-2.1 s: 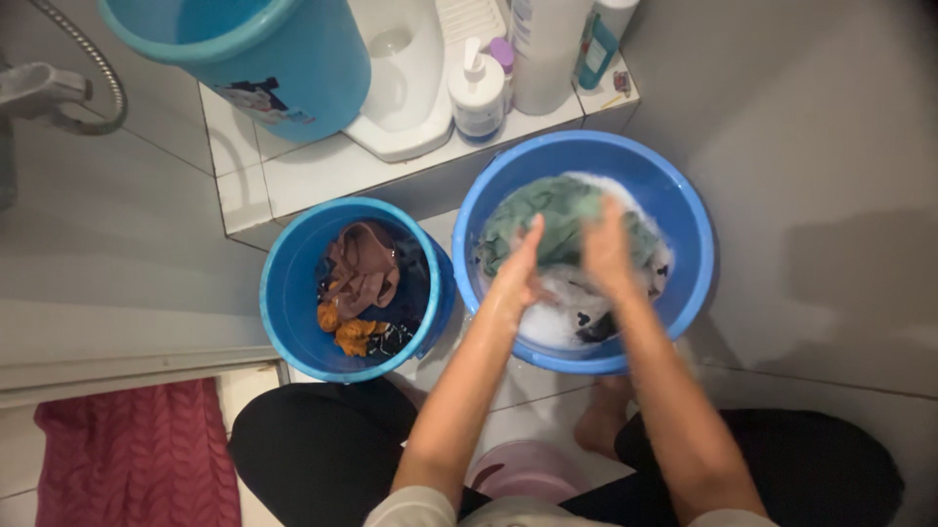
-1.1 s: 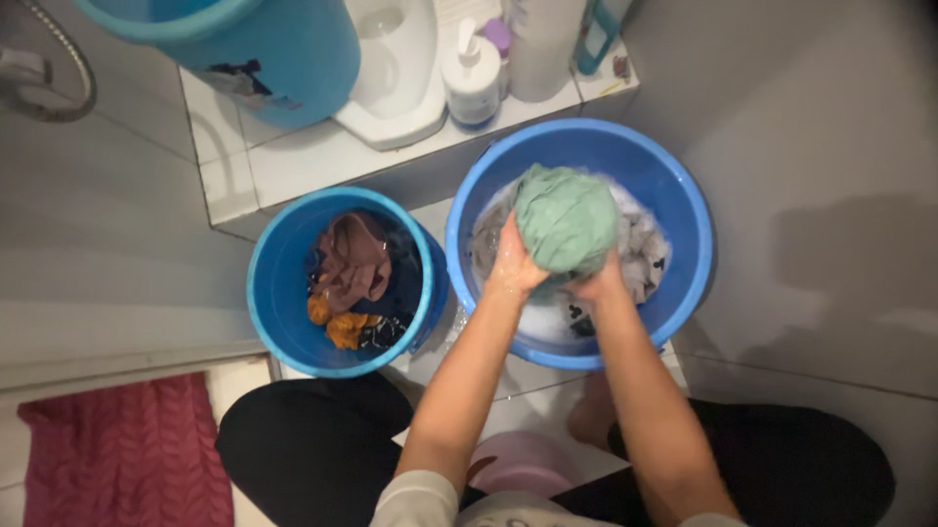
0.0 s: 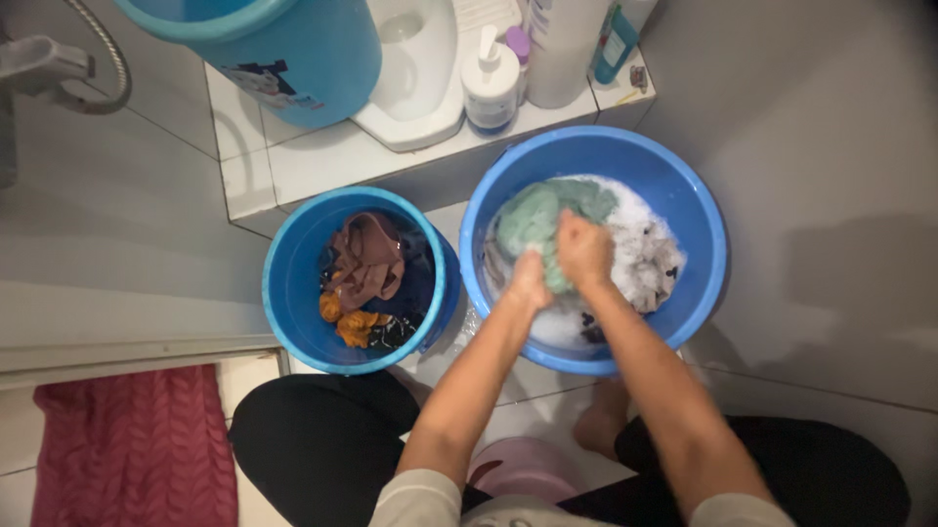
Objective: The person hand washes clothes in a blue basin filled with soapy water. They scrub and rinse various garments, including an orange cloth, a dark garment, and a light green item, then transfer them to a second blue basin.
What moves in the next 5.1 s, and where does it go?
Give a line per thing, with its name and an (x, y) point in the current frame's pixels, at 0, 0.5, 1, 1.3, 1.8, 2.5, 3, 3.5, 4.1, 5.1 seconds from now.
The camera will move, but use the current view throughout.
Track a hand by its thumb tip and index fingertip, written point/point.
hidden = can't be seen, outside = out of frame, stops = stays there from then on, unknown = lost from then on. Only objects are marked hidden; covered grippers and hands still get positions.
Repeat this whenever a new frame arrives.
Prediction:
light green garment: (545, 222) (555, 229) (574, 236) (555, 244) (588, 245) (579, 233) (545, 229) (518, 227) (524, 227) (585, 237)
left hand: (537, 237)/(558, 239) (519, 221)/(570, 219) (540, 229)/(563, 227) (533, 226)/(553, 225) (574, 233)/(586, 226) (541, 226)/(515, 208) (543, 228)/(562, 255) (527, 225)/(550, 229) (531, 232)/(550, 233) (527, 229)/(526, 231)
right hand: (548, 228)/(550, 254) (595, 192)/(594, 193) (513, 282)/(524, 283) (551, 233)/(558, 255) (618, 209)/(604, 216) (653, 191)/(664, 185) (590, 227)/(596, 212) (519, 247)/(527, 250) (530, 243)/(529, 237) (662, 190)/(646, 191)

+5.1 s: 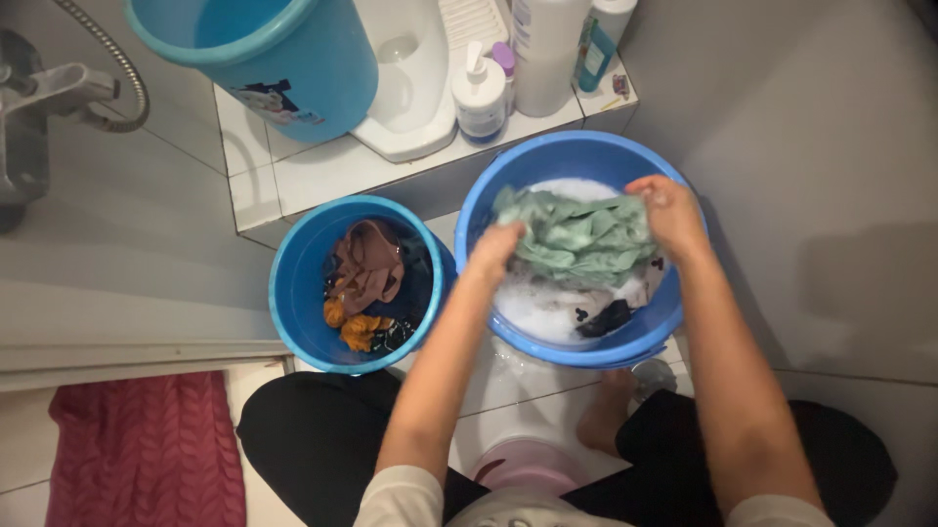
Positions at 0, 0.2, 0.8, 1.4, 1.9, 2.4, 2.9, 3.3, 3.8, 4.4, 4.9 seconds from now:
light green garment: (579, 237) (555, 239) (544, 235) (549, 244) (603, 229) (544, 233) (535, 241) (529, 241) (544, 241) (534, 244) (594, 256)
left hand: (524, 233)/(524, 236) (542, 243)/(549, 249) (534, 247)/(545, 239) (551, 245)/(551, 235) (565, 231)/(584, 202) (543, 241)/(560, 237) (533, 240)/(548, 240) (532, 241)/(549, 238) (539, 230)/(557, 233) (534, 244)/(547, 242) (562, 254)/(570, 243)
right hand: (649, 189)/(634, 191) (600, 214)/(589, 212) (507, 258)/(516, 262) (597, 206)/(599, 210) (613, 194)/(598, 197) (554, 233)/(555, 228) (530, 266)/(532, 272) (513, 270)/(514, 266) (557, 224)/(568, 205) (520, 265)/(527, 268) (625, 202)/(591, 209)

